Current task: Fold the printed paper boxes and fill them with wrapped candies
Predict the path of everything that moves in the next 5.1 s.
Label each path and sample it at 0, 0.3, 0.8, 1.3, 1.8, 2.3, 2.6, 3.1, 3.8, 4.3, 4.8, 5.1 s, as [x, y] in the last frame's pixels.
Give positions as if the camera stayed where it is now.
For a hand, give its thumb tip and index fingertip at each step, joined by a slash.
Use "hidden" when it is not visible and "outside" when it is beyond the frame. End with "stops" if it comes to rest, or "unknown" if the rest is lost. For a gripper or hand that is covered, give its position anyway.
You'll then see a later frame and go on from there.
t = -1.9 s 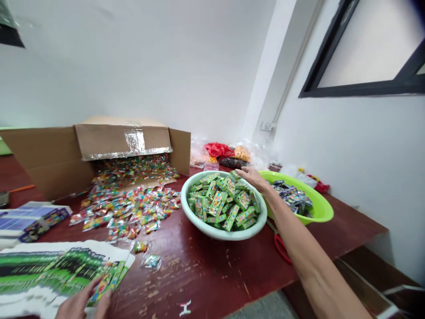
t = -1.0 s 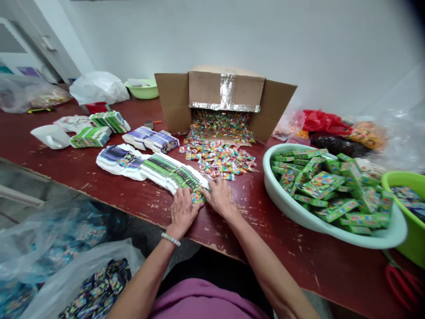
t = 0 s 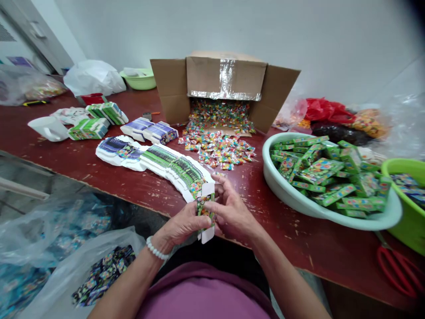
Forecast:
green printed paper box: [206, 211] [206, 206] [208, 222] [205, 224] [207, 217] [209, 241] [208, 240] [207, 239] [205, 247] [172, 273] [199, 239] [200, 241]
wrapped candy: [226, 188] [226, 188] [226, 188] [226, 188] [226, 188] [226, 188] [226, 188] [226, 188] [226, 188] [222, 201] [210, 220] hidden
left hand: [215, 221]/[224, 211] [213, 219]/[225, 209] [213, 225]/[217, 238] [218, 230]/[218, 231] [211, 218]/[198, 198] [212, 230]/[211, 226] [211, 224]/[209, 221] [204, 216]/[219, 234] [211, 236]/[214, 237] [176, 275]/[181, 265] [204, 239]/[205, 233] [196, 214]/[212, 227]
right hand: [206, 201]/[212, 177] [209, 208]/[213, 186] [214, 220]/[214, 217] [213, 215]/[215, 211] [214, 209]/[218, 194] [216, 225]/[215, 218] [218, 223]/[217, 225] [211, 224]/[210, 225] [223, 199]/[223, 197] [224, 203]/[225, 201] [212, 224]/[210, 216] [210, 221]/[203, 214]

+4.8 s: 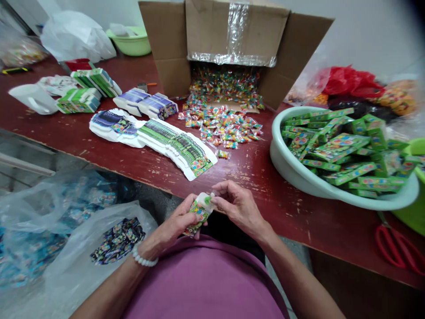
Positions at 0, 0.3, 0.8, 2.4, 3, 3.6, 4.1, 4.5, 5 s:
green printed paper box: [201, 165] [201, 165] [201, 165] [201, 165] [201, 160] [205, 174] [207, 196] [206, 203] [214, 213]
left hand: [205, 214]/[206, 208] [197, 190]/[213, 203] [205, 196]/[212, 198] [198, 164]/[192, 155] [198, 166]/[193, 156] [208, 177]/[218, 184] [211, 194]/[216, 209] [214, 215]/[213, 221] [218, 227]/[222, 225]
right hand: [213, 200]/[211, 193] [211, 197]/[204, 191] [207, 201]/[207, 197] [353, 118]/[392, 103] [207, 166]/[216, 161] [221, 164]/[222, 165] [215, 188]/[215, 178] [215, 202]/[215, 200] [220, 245]/[201, 183]

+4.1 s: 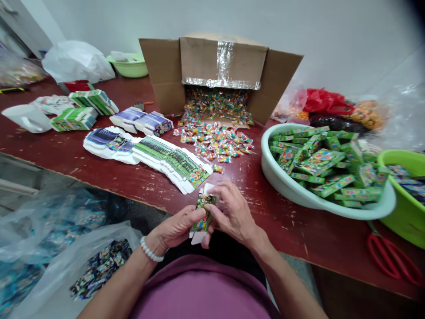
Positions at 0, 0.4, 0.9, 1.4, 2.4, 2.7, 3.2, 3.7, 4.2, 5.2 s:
green printed paper box: [203, 214] [202, 222] [209, 233] [206, 216] [207, 209] [206, 217] [207, 224] [202, 227] [204, 226] [172, 264]
left hand: [207, 212]/[212, 228] [210, 234]/[209, 241] [215, 247]/[219, 245] [217, 224]/[214, 226] [204, 211]/[190, 195] [204, 213]/[202, 200] [206, 216]/[207, 210] [203, 205]/[217, 221] [206, 206]/[218, 212] [171, 269]/[180, 255]
right hand: [211, 205]/[210, 195] [211, 220]/[211, 218] [217, 268]/[196, 201] [208, 214]/[207, 205] [210, 205]/[215, 192] [211, 207]/[209, 198] [213, 206]/[215, 201] [212, 211]/[209, 213] [210, 208]/[210, 209] [220, 172]/[224, 173]

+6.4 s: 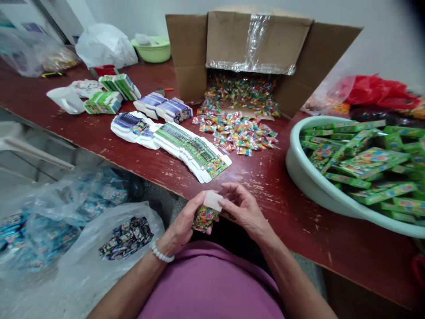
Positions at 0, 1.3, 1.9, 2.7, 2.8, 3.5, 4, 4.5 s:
green printed paper box: [206, 215] [210, 214] [336, 127] [340, 122] stops
green printed paper box: [215, 167] [215, 167] [215, 167] [215, 164] [215, 164] [225, 200] [227, 199] [223, 214]
left hand: [205, 193]/[218, 197] [212, 194]/[219, 189] [219, 169]/[214, 159] [215, 171]/[209, 160] [215, 171]/[209, 160] [226, 212]/[239, 215] [231, 214]/[237, 218] [235, 230]/[233, 224]
right hand: [219, 199]/[221, 190] [203, 231]/[211, 197] [357, 110]/[363, 102] [222, 165]/[229, 161] [222, 165]/[228, 161] [233, 182]/[231, 173] [230, 195]/[234, 181] [233, 210]/[236, 213]

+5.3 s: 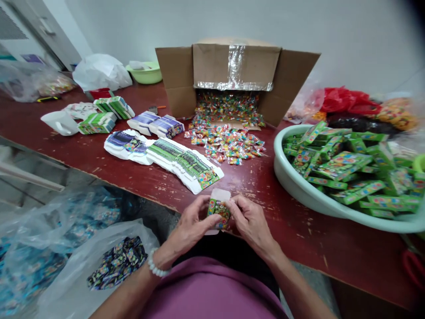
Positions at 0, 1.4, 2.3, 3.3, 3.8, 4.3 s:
green printed paper box: [218, 213] [211, 224] [212, 226] [209, 222] [213, 227] [181, 270]
left hand: [223, 218]/[218, 205] [208, 200]/[223, 202] [216, 204]/[226, 203] [211, 197]/[221, 223] [215, 215]/[219, 209] [180, 273]/[188, 262]
right hand: [226, 202]/[227, 213] [218, 209]/[217, 210] [217, 209]/[220, 213] [215, 209]/[214, 213] [233, 172]/[229, 169] [232, 170]/[238, 168]

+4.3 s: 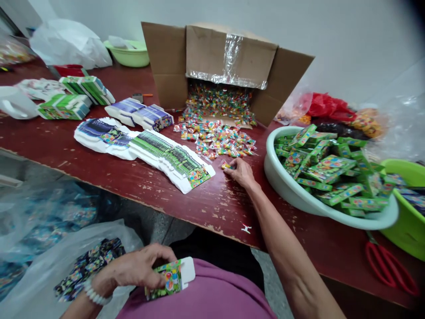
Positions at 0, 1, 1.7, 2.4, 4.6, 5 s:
green printed paper box: [167, 279] [200, 229] [197, 233] [200, 232] hidden hidden
green printed paper box: [198, 176] [198, 176] [198, 176] [198, 176] [202, 209] [200, 210]
left hand: [166, 283]/[174, 269] [202, 206]/[214, 221] [197, 203]/[210, 214] [198, 203]/[216, 209] [212, 216]/[216, 212] [215, 223]/[208, 229]
right hand: [224, 169]/[229, 166] [211, 216]/[214, 201] [206, 216]/[200, 215] [208, 218]/[206, 220] [214, 186]/[209, 182] [205, 208]/[204, 204]

